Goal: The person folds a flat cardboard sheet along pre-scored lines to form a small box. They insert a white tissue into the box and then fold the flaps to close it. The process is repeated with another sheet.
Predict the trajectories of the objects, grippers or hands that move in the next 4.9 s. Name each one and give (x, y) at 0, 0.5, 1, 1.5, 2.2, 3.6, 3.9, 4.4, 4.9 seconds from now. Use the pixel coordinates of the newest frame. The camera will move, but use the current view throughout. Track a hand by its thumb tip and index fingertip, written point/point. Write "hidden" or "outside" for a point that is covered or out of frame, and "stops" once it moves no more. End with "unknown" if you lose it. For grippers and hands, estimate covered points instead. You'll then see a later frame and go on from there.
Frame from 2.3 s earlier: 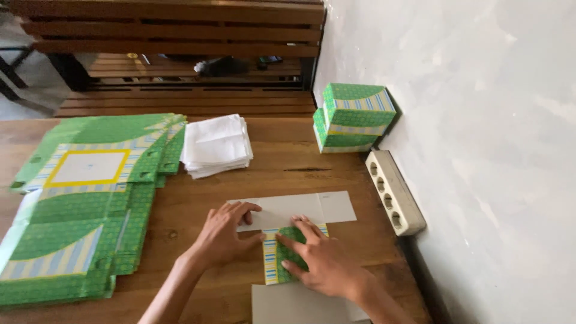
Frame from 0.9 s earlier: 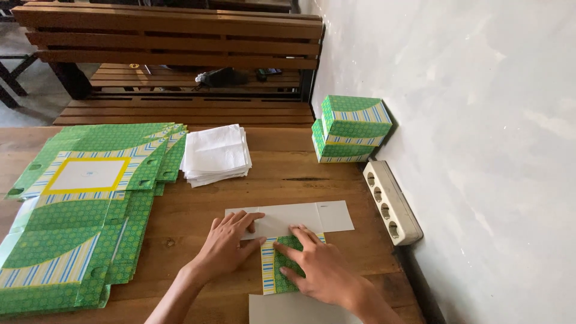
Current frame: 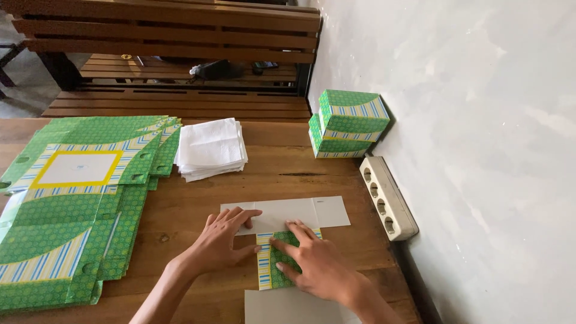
green patterned cardboard box blank: (288, 264) (288, 264) (289, 266) (291, 269) (294, 257) (293, 256) (284, 252) (285, 256) (276, 261)
left hand: (259, 248)/(262, 215) (263, 289)/(266, 216) (257, 257)/(264, 221) (253, 254)/(259, 216) (250, 234)/(258, 211) (273, 245)/(282, 232) (263, 250)/(272, 230) (253, 242)/(255, 229) (248, 239)/(234, 242)
right hand: (278, 265)/(274, 240) (277, 265)/(273, 240) (263, 269)/(270, 235) (261, 239)/(267, 216) (259, 266)/(282, 244) (315, 240)/(298, 233) (312, 239)/(293, 233) (313, 237)/(312, 225) (318, 233)/(316, 232)

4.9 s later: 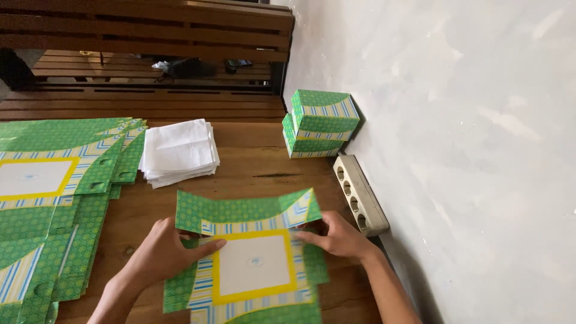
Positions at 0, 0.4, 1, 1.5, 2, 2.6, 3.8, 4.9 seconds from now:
left hand: (223, 244)/(209, 248) (209, 230)/(195, 210) (281, 289)/(278, 241) (280, 287)/(276, 240) (279, 287)/(274, 240) (273, 283)/(279, 245) (267, 282)/(272, 258) (268, 285)/(272, 260)
right hand: (295, 234)/(293, 232) (308, 220)/(318, 198) (312, 227)/(320, 215) (305, 245)/(319, 224) (308, 240)/(314, 230) (271, 242)/(268, 239) (282, 270)/(263, 208) (281, 262)/(267, 213)

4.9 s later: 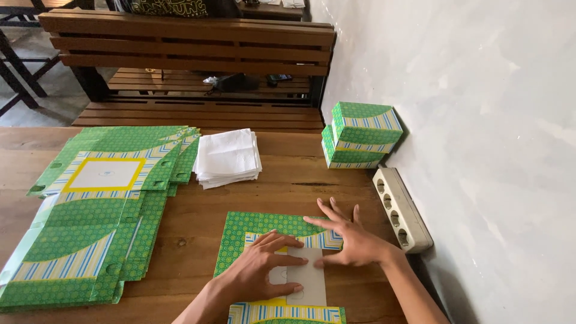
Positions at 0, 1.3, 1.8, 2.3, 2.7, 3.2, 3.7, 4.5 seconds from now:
left hand: (301, 289)/(306, 265) (300, 289)/(307, 264) (297, 287)/(301, 246) (293, 286)/(296, 248) (229, 276)/(203, 255) (245, 276)/(220, 258) (249, 267)/(236, 210) (253, 233)/(223, 223)
right hand: (315, 269)/(303, 219) (319, 309)/(301, 215) (316, 248)/(316, 206) (314, 297)/(301, 218) (315, 304)/(293, 227) (298, 298)/(258, 255) (299, 298)/(256, 254) (264, 276)/(252, 253)

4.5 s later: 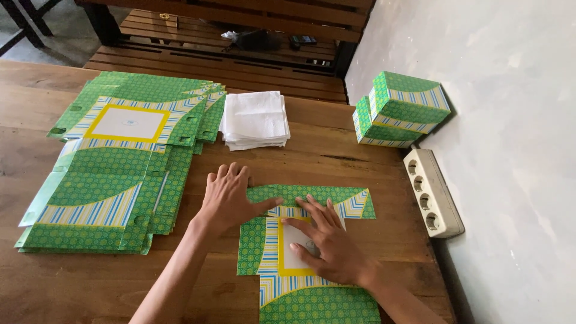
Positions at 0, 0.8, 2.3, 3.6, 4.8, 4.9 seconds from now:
left hand: (281, 201)/(249, 188) (276, 249)/(263, 210) (290, 230)/(298, 201) (293, 261)/(295, 200) (292, 246)/(293, 196) (293, 259)/(294, 196)
right hand: (293, 245)/(281, 221) (300, 236)/(292, 213) (307, 230)/(304, 202) (310, 223)/(303, 197) stops

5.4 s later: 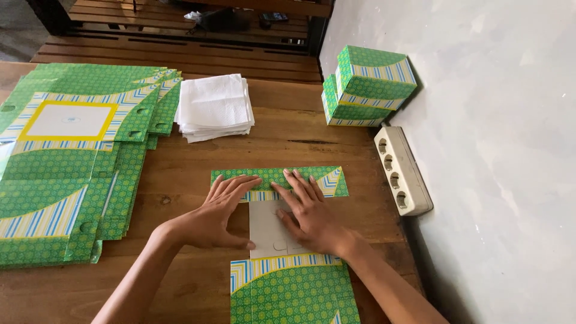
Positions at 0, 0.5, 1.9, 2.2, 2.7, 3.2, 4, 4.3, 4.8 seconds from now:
green patterned cardboard box blank: (286, 244) (285, 245) (287, 244) (288, 243) (287, 241) (272, 222) (247, 230) (252, 234) (244, 227)
left hand: (258, 252)/(259, 181) (250, 206)/(252, 178) (253, 228)/(263, 193) (257, 212)/(257, 201) (227, 220)/(211, 207) (219, 173)/(217, 160) (315, 285)/(317, 285) (298, 264)/(284, 198) (300, 270)/(290, 179)
right hand: (276, 212)/(272, 186) (277, 212)/(271, 187) (282, 207)/(276, 194) (306, 191)/(305, 196) (339, 193)/(329, 185) (331, 182)/(326, 175) (333, 179)/(351, 190) (334, 181)/(357, 189) (316, 200)/(321, 196)

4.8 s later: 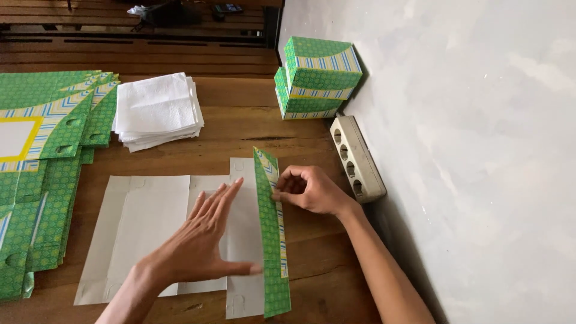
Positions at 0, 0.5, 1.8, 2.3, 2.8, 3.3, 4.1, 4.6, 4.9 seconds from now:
left hand: (259, 272)/(241, 180) (264, 270)/(261, 202) (267, 258)/(258, 207) stops
right hand: (272, 198)/(277, 193) (274, 192)/(276, 175) (280, 256)/(268, 167) (277, 190)/(269, 172) (276, 207)/(271, 167) (279, 245)/(273, 165) (276, 224)/(275, 161) (276, 194)/(278, 158) (279, 245)/(277, 161)

